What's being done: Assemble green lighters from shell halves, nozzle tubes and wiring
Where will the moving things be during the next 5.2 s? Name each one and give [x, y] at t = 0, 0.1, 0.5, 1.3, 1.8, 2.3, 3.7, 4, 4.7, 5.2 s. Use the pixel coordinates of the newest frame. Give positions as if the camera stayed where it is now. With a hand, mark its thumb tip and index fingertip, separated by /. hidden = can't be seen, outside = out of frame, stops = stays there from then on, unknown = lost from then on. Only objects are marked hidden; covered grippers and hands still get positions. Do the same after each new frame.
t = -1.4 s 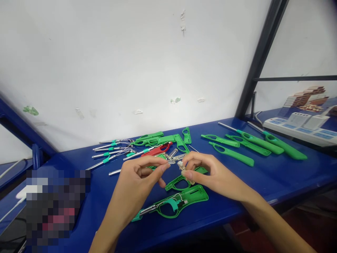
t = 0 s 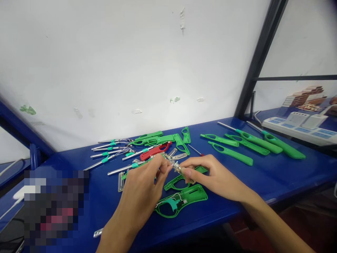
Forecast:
clear plastic fuel tank: [180, 170] [180, 170] [180, 169] [181, 170] [181, 169] [182, 170] [188, 165] [199, 161] [190, 182] [188, 188]
green shell half, hollow with ribs: [183, 179] [183, 179] [183, 179] [183, 179] [183, 179] [183, 179] [183, 179] [183, 179] [182, 167] [182, 168]
left hand: [165, 166]/[161, 176] [166, 167]/[160, 177] [167, 167]/[159, 178] [167, 166]/[163, 174] [166, 167]/[165, 173] [167, 172]/[167, 185] [170, 169]/[175, 164] [170, 178]/[174, 183] [172, 204]/[175, 193] [172, 205]/[179, 195]
right hand: [180, 171]/[177, 177] [180, 171]/[177, 178] [181, 170]/[178, 178] [181, 172]/[178, 179] [180, 173]/[178, 177] [184, 172]/[174, 176] [188, 167]/[182, 171] [188, 175]/[197, 175] [186, 193]/[186, 188] [185, 190]/[183, 194]

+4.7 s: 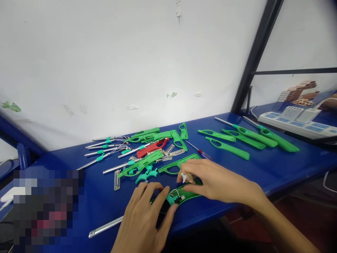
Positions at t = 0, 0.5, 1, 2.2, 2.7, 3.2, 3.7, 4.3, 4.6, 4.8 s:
clear plastic fuel tank: [188, 178] [185, 184] [187, 189] [189, 190] [185, 200] [188, 195] [188, 168] [188, 180] [189, 184] [187, 184]
left hand: [169, 201]/[172, 190] [170, 201]/[177, 191] [169, 201]/[176, 189] [169, 200]/[176, 195] [167, 198]/[174, 194] [168, 198]/[171, 188] [165, 196]/[171, 190] [167, 189]/[172, 195] [165, 186]/[169, 190] [164, 188]/[170, 189]
right hand: [184, 189]/[184, 184] [183, 187]/[181, 191] [186, 181]/[180, 194] [185, 184]/[176, 195] [184, 186]/[179, 198] [178, 187]/[181, 203] [178, 185]/[187, 178] [182, 184]/[182, 183] [181, 190]/[182, 187] [181, 189]/[179, 186]

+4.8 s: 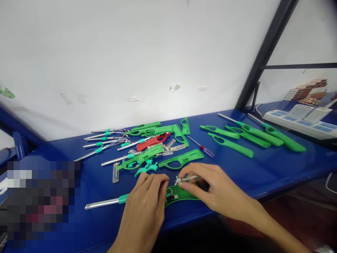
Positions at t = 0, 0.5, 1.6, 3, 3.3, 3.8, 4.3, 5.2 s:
clear plastic fuel tank: [188, 179] [185, 181] [179, 185] [180, 181] [179, 184] [182, 184] [182, 186] [182, 191]
left hand: [164, 183]/[170, 184] [166, 186]/[172, 185] [165, 186]/[171, 187] [164, 186]/[170, 186] [164, 189]/[171, 187] [164, 188]/[173, 182] [170, 204]/[172, 191] [172, 201]/[175, 195]
right hand: [181, 184]/[180, 181] [181, 186]/[178, 181] [177, 190]/[173, 185] [182, 184]/[177, 178] [182, 187]/[175, 179] [182, 186]/[180, 182] [184, 186]/[178, 183] [185, 193]/[176, 188]

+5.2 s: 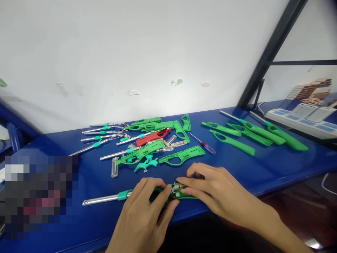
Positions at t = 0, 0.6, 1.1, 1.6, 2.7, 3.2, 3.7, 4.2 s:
right hand: [185, 190]/[176, 184] [185, 189]/[174, 183] [186, 188]/[175, 182] [187, 188]/[180, 183] [188, 190]/[176, 184] [186, 190]/[176, 185] [192, 178]/[182, 174] [192, 177]/[183, 177]

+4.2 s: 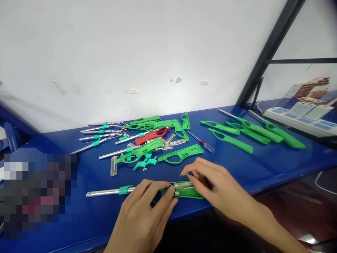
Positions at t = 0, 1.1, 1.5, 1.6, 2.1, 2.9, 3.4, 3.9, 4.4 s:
clear plastic fuel tank: [184, 185] [183, 184] [181, 185] [181, 184] [193, 176] stops
green lighter body with nozzle tube and wiring: [166, 192] [165, 191] [161, 191] [161, 191] [162, 192] [172, 188] stops
left hand: [172, 196]/[178, 190] [160, 197]/[167, 180] [137, 194]/[140, 184] [139, 193]/[143, 188] [142, 192]/[147, 188] [145, 193]/[159, 191] [149, 194]/[158, 183] stops
right hand: [191, 175]/[182, 175] [194, 175]/[186, 176] [190, 178]/[180, 175] [190, 179]/[179, 178] [188, 176]/[182, 174] [193, 160]/[187, 154] [207, 136]/[202, 133] [226, 146]/[234, 149] [223, 144]/[228, 145]

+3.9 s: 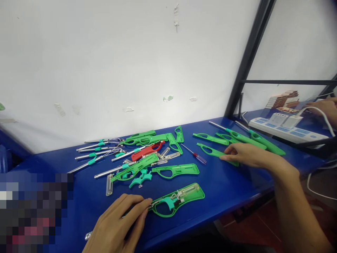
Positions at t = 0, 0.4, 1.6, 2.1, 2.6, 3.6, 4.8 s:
green lighter body with nozzle tube and wiring: [168, 202] [168, 202] [168, 202] hidden hidden [167, 205] [167, 209]
green shell half, smooth cover: [219, 154] [213, 153] [243, 187] [220, 150] [201, 156] [175, 200] [175, 205]
right hand: [218, 157]/[226, 160] [215, 155]/[220, 156] [253, 192]/[237, 180] [218, 147]/[215, 147] [206, 153]/[197, 153] [179, 208]/[168, 195] [187, 212]/[170, 198]

